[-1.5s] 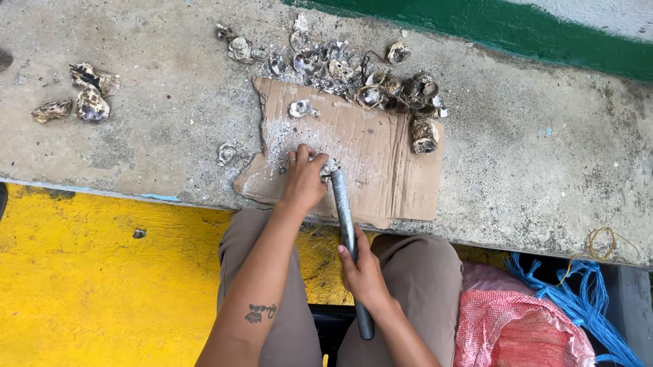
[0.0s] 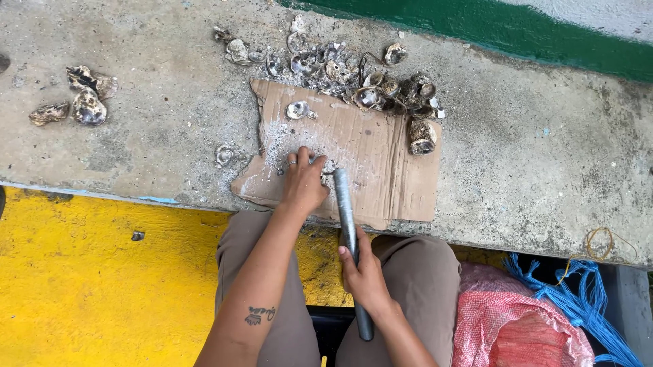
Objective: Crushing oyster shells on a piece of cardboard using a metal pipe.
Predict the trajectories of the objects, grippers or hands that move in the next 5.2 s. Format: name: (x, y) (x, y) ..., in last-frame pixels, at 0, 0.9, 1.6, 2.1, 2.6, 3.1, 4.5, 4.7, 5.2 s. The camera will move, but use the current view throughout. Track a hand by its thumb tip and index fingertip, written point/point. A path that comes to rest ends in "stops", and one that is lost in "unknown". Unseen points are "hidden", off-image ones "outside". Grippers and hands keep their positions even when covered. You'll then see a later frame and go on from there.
metal pipe with a spike: (352, 254) (350, 254) (350, 255) (348, 253) (354, 252) (354, 254) (350, 255) (354, 254) (365, 250)
small pale oyster shell: (320, 172) (321, 172) (322, 174) (321, 172) (316, 170) (316, 171) (320, 169) (319, 171) (305, 164)
left hand: (323, 191)/(324, 159) (323, 191)/(323, 159) (322, 191)/(324, 158) (320, 189)/(322, 157) (320, 192)/(320, 155) (322, 191)/(318, 155) (312, 189)/(318, 158) (311, 188)/(319, 158) (314, 183)/(304, 153)
right hand: (341, 249)/(351, 227) (340, 249)/(350, 228) (339, 250)/(350, 228) (341, 246)/(351, 224) (346, 246)/(352, 227) (346, 246)/(351, 227) (345, 248)/(352, 227) (349, 248)/(354, 226) (363, 238)/(364, 221)

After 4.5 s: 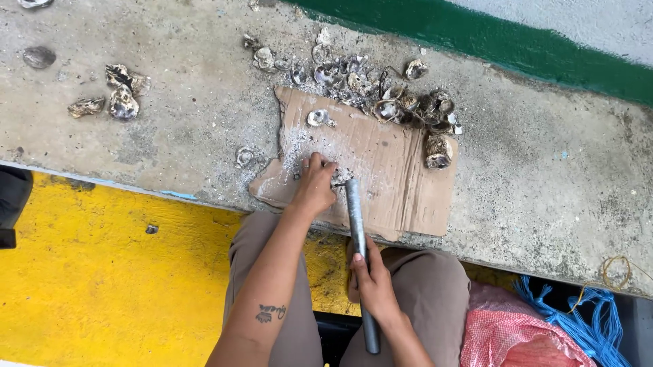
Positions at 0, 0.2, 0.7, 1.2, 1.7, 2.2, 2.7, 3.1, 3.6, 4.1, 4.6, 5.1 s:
metal pipe with a spike: (362, 265) (366, 264) (377, 261) (375, 261) (377, 263) (380, 261) (374, 271) (369, 262) stops
small pale oyster shell: (336, 178) (335, 181) (322, 173) (220, 135) (86, 86) stops
left hand: (327, 197)/(335, 167) (327, 196)/(336, 167) (330, 191)/(322, 161) (192, 109)/(155, 72) (380, 115)/(381, 95) (364, 125)/(370, 118) (329, 196)/(335, 172) (343, 197)/(343, 170) stops
right hand: (357, 257)/(365, 238) (361, 258)/(368, 236) (376, 249)/(377, 233) (376, 249)/(378, 231) (378, 248)/(379, 231) (380, 248)/(380, 232) (374, 256)/(375, 237) (364, 254)/(370, 234) stops

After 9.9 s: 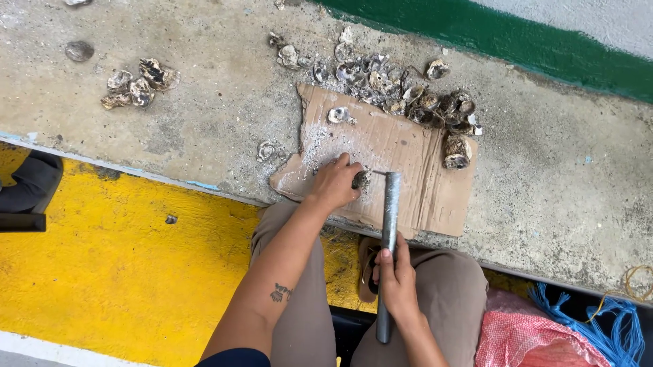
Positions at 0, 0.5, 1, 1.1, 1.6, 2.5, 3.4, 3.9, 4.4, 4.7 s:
dark greenish oyster shell: (359, 179) (360, 180) (360, 179) (359, 180) (359, 179) (359, 179) (358, 180) (357, 179) (277, 159) (121, 64)
left hand: (357, 195)/(359, 171) (357, 195)/(360, 172) (357, 196)/(360, 170) (357, 195)/(360, 170) (357, 194)/(359, 169) (357, 194)/(358, 170) (356, 194)/(358, 170) (355, 194)/(357, 171) (279, 171)/(277, 148) (148, 92)/(118, 52)

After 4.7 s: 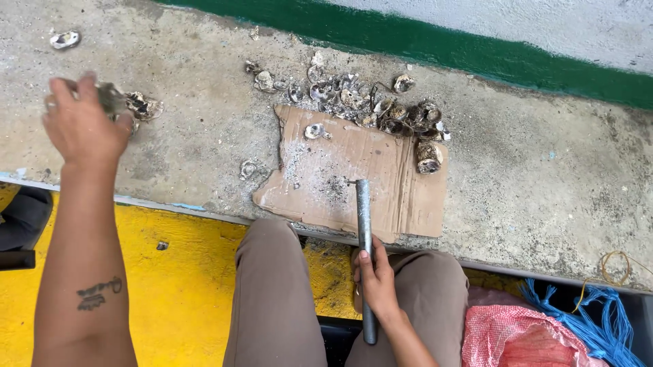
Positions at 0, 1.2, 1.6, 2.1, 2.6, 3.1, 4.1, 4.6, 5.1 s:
metal pipe with a spike: (366, 261) (362, 265) (367, 276) (372, 281) (380, 255) (373, 256) stops
dark greenish oyster shell: (108, 99) (127, 75) stops
brown and white oyster shell: hidden (405, 153) (409, 157) (373, 159) (336, 188) stops
left hand: (133, 122)/(104, 88) (373, 145)/(371, 139) (410, 175)/(408, 151) (368, 158)/(365, 160) (339, 198)/(334, 171) (341, 193)/(340, 173) stops
right hand: (361, 255)/(366, 236) (356, 257)/(358, 242) (363, 256)/(360, 243) (368, 260)/(363, 249) (368, 245)/(373, 227) stops

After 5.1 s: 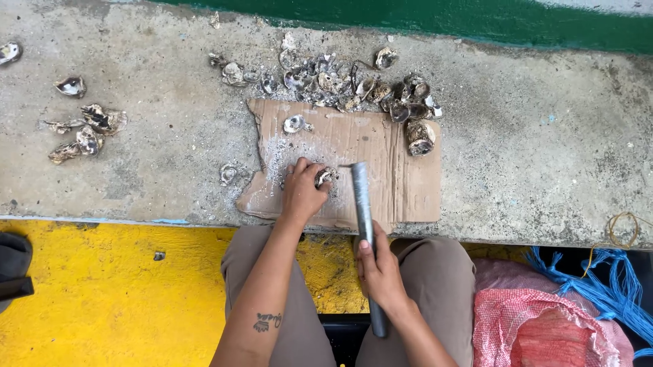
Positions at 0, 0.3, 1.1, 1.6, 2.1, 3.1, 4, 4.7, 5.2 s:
metal pipe with a spike: (368, 249) (369, 246) (361, 257) (367, 248) (369, 252) (356, 260) (369, 252) (362, 261) (368, 257)
right hand: (362, 240)/(368, 221) (361, 241)/(366, 222) (356, 246)/(358, 228) (362, 244)/(366, 223) (365, 244)/(366, 224) (352, 247)/(352, 231) (363, 247)/(366, 229) (356, 248)/(355, 234) (358, 247)/(359, 232)

